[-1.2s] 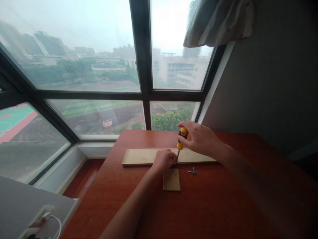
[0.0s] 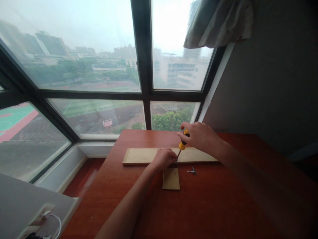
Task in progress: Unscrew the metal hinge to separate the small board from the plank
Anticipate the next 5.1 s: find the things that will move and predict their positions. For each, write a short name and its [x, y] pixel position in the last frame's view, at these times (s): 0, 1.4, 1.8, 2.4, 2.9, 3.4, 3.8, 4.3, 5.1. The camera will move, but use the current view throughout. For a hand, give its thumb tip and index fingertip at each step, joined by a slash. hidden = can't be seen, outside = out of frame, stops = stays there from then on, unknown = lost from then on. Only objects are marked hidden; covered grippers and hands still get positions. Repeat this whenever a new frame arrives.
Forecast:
yellow and black screwdriver: [182, 145] [183, 145] [182, 144] [182, 145] [183, 146] [183, 146] [183, 145] [183, 144] [192, 144]
right hand: [179, 133]/[182, 131] [182, 137]/[179, 131] [180, 135]/[181, 130] [183, 137]/[182, 135] [182, 136]/[182, 133] [183, 138]/[180, 134] [181, 138]/[181, 133] [191, 141]/[184, 138] [200, 136]/[199, 135]

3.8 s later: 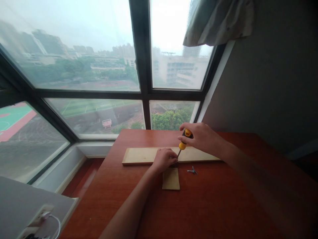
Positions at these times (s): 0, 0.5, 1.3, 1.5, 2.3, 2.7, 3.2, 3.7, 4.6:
yellow and black screwdriver: [182, 145] [183, 143] [192, 143] [192, 143] [190, 145] [191, 145] [197, 144] [198, 147] [191, 146]
left hand: [176, 160]/[177, 160] [177, 160]/[177, 160] [173, 156]/[174, 155] [173, 155]/[174, 155] [173, 156]/[174, 158] [175, 157]/[175, 159] [174, 155]/[174, 157] [189, 173]/[188, 174] [173, 163]/[172, 159]
right hand: [181, 137]/[181, 132] [191, 140]/[184, 137] [200, 136]/[199, 135] [200, 136]/[199, 135] [197, 138]/[196, 136] [199, 137]/[198, 136] [205, 137]/[205, 136] [208, 144]/[208, 143] [197, 150]/[194, 148]

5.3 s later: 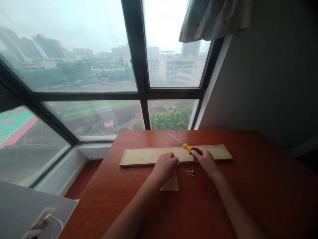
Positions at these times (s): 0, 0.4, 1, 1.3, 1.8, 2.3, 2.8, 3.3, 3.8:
small wooden board: [171, 181] [171, 181] [171, 181] [162, 179] [152, 177] [147, 181] [123, 182] [119, 183] [119, 183]
long wooden plank: [176, 154] [176, 154] [176, 154] [176, 154] [176, 154] [176, 154] [176, 154] [176, 154] [161, 148]
left hand: [175, 163]/[175, 165] [176, 167]/[177, 169] [181, 171]/[180, 173] [182, 178]/[178, 173] [152, 182]/[153, 177] [145, 187]/[146, 180] [128, 180]/[119, 180] [173, 160]/[171, 149] [160, 152]/[158, 143]

